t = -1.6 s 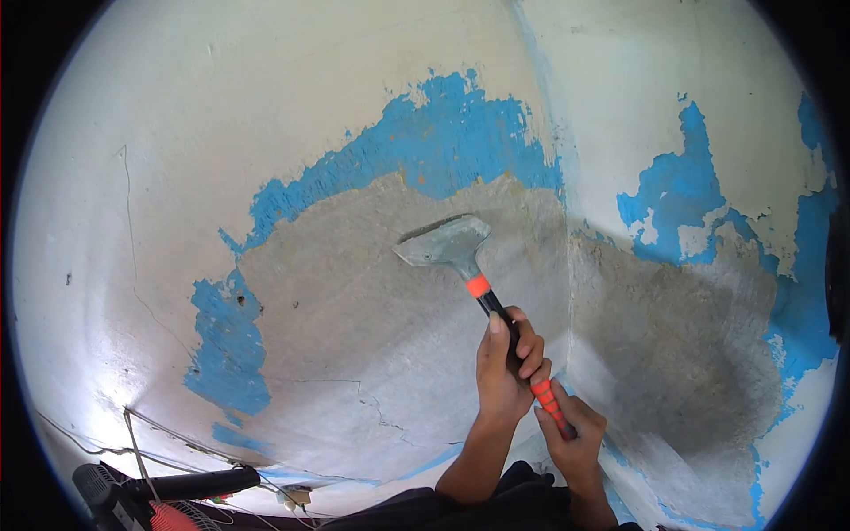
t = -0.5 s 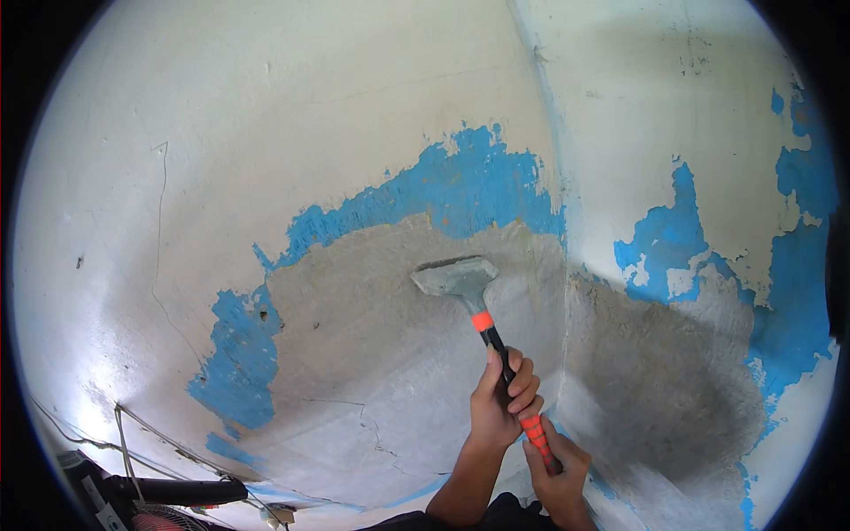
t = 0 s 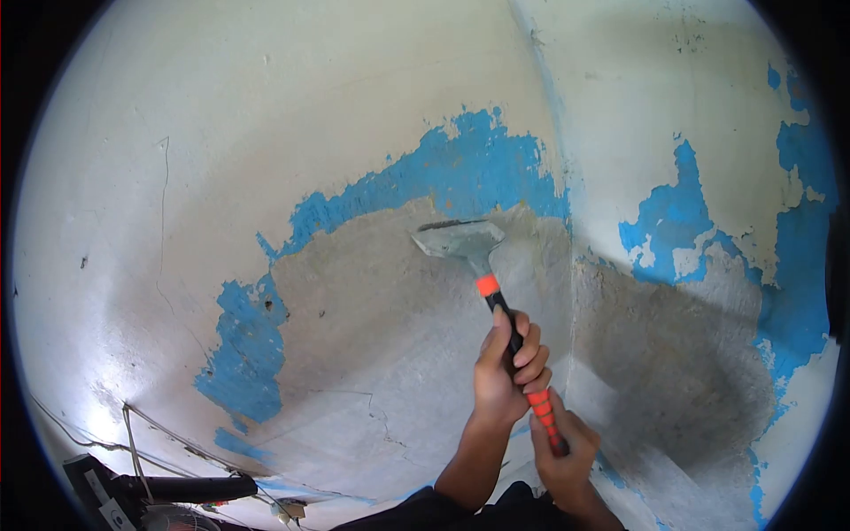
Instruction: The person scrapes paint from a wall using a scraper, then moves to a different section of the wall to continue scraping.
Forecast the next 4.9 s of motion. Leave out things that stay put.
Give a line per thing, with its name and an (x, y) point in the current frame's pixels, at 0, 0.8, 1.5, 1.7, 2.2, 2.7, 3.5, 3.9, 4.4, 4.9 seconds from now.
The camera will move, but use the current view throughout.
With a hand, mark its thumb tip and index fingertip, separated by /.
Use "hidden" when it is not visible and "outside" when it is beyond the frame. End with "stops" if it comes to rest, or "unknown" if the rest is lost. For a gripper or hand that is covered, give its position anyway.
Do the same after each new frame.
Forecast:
paint scraper with orange and black handle: (493, 297) (503, 295) (491, 296) (480, 303) (470, 304) (468, 310) (474, 302) (466, 305) (466, 294) (469, 298)
left hand: (492, 315)/(522, 331) (504, 310)/(533, 329) (491, 311)/(523, 331) (483, 318)/(511, 336) (466, 324)/(496, 339) (459, 329)/(490, 338) (456, 319)/(490, 334) (450, 328)/(484, 343) (452, 316)/(487, 330) (453, 320)/(489, 334)
right hand: (532, 424)/(550, 393) (543, 421)/(560, 386) (536, 427)/(553, 392) (526, 434)/(540, 399) (513, 457)/(524, 410) (506, 456)/(511, 412) (508, 427)/(493, 419) (500, 432)/(488, 422) (507, 428)/(493, 418) (502, 434)/(491, 420)

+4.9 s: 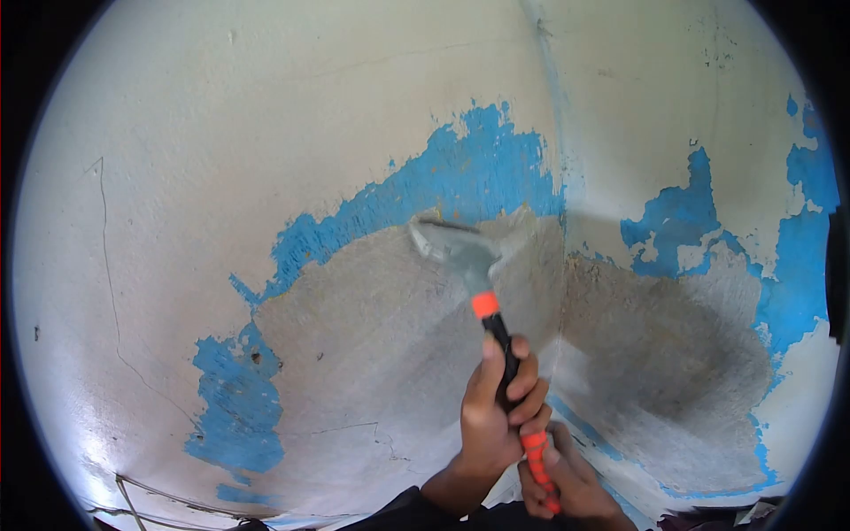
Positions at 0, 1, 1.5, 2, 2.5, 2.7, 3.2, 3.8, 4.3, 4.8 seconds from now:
paint scraper with orange and black handle: (490, 319) (499, 313) (488, 325) (492, 316) (496, 313) (491, 322) (489, 314) (494, 314) (501, 307) (472, 328)
right hand: (547, 452)/(524, 437) (550, 447)/(522, 439) (531, 461)/(510, 446) (534, 456)/(514, 440) (534, 458)/(518, 441) (528, 465)/(512, 449) (528, 464)/(511, 448) (531, 462)/(515, 445) (533, 448)/(522, 435) (523, 467)/(511, 447)

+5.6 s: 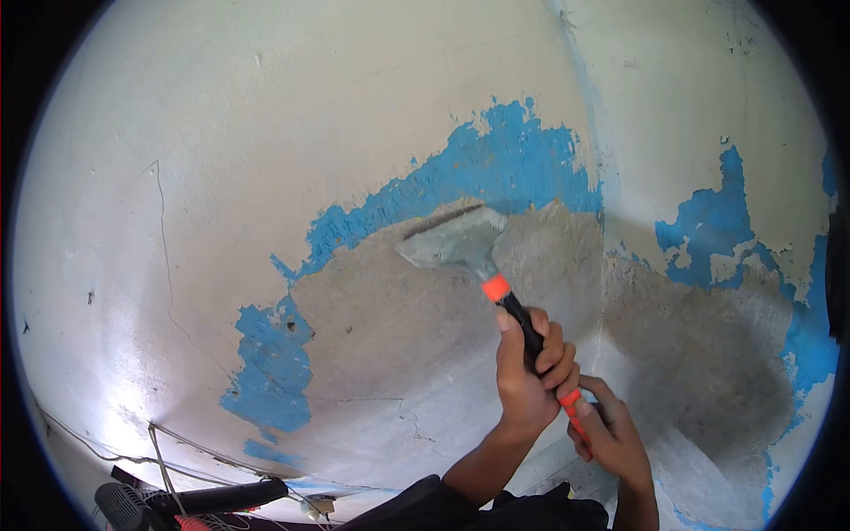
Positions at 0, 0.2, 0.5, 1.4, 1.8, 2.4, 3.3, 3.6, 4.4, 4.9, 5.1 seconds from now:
paint scraper with orange and black handle: (505, 300) (504, 302) (500, 299) (520, 313) (523, 300) (522, 293) (521, 279) (527, 321) (537, 303) (549, 291) (548, 301)
left hand: (491, 318)/(541, 330) (494, 317)/(543, 329) (489, 319)/(539, 332) (510, 325)/(553, 341) (510, 318)/(553, 337) (512, 306)/(555, 327) (509, 299)/(550, 323) (521, 322)/(555, 346) (532, 309)/(564, 334) (545, 300)/(577, 328) (544, 310)/(575, 337)
right hand: (578, 401)/(566, 388) (579, 404)/(566, 390) (581, 404)/(569, 388) (574, 418)/(564, 405) (571, 418)/(559, 406) (569, 414)/(556, 404) (565, 406)/(553, 393) (564, 425)/(553, 417) (575, 415)/(561, 411) (594, 406)/(577, 403) (589, 412)/(571, 409)

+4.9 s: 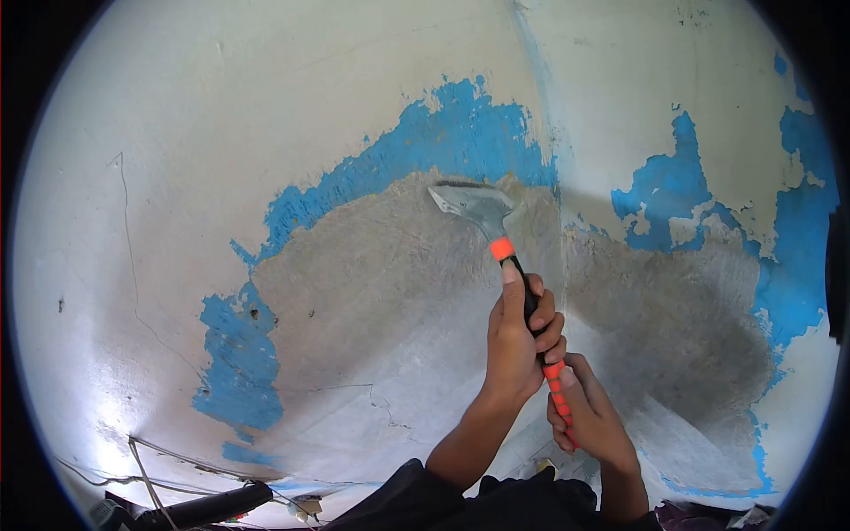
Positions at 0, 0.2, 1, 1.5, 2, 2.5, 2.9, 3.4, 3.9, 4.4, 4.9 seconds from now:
paint scraper with orange and black handle: (507, 260) (507, 271) (522, 255) (512, 280) (512, 252) (501, 266) (415, 385) (370, 417) (344, 405) (372, 422) (357, 415)
left hand: (504, 268)/(538, 294) (504, 279)/(537, 304) (515, 258)/(550, 285) (507, 283)/(540, 312) (502, 259)/(538, 290) (493, 275)/(528, 300) (392, 390)/(425, 413) (341, 424)/(376, 445) (317, 417)/(356, 436) (376, 439)/(380, 422) (348, 434)/(366, 415)
right hand: (564, 372)/(548, 371) (560, 378)/(542, 379) (575, 356)/(557, 356) (563, 377)/(547, 375) (558, 361)/(543, 366) (546, 370)/(537, 371) (474, 453)/(468, 467) (432, 463)/(445, 494) (418, 460)/(430, 484) (433, 464)/(434, 479) (423, 468)/(431, 497)

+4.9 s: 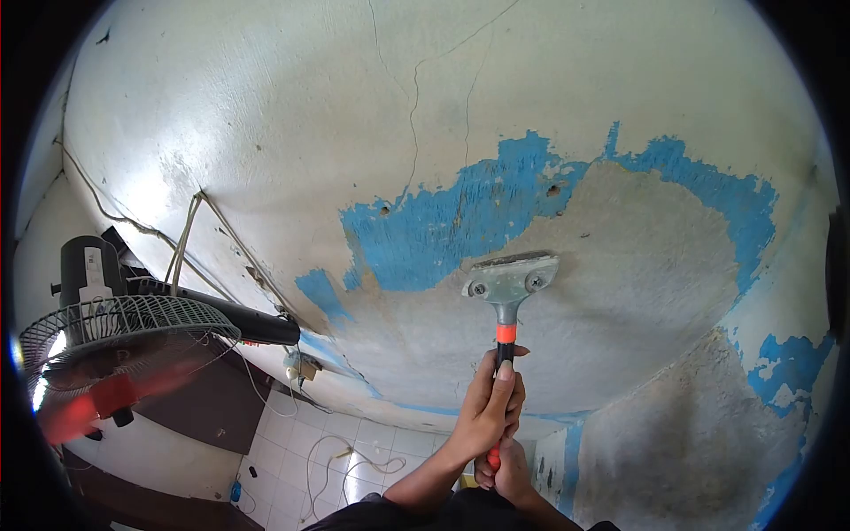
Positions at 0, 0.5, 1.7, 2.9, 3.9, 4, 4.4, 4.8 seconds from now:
left hand: (508, 362)/(524, 353) (498, 362)/(511, 354) (493, 367)/(504, 353) (493, 366)/(502, 354) (497, 357)/(503, 345) (494, 363)/(500, 351) (497, 362)/(504, 353) (494, 354)/(519, 363)
right hand: (510, 431)/(484, 460) (490, 429)/(472, 462) (476, 430)/(460, 462) (474, 429)/(458, 461) (476, 423)/(460, 455) (474, 427)/(458, 458) (476, 425)/(463, 457) (494, 422)/(468, 446)

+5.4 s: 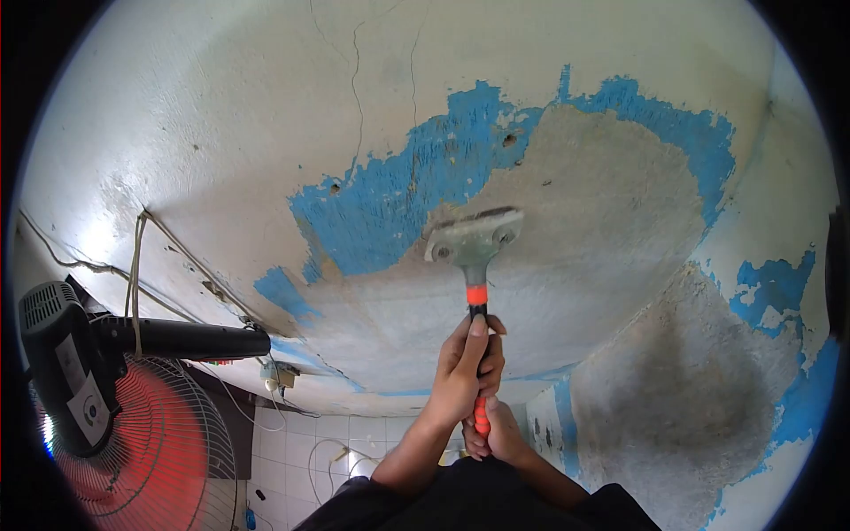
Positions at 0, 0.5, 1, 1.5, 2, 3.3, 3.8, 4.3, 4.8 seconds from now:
left hand: (479, 320)/(501, 331) (480, 316)/(500, 333) (466, 313)/(488, 334) (468, 320)/(480, 348) (469, 311)/(481, 342) (474, 307)/(483, 339) (474, 308)/(480, 338) (489, 307)/(494, 338) (490, 312)/(496, 344)

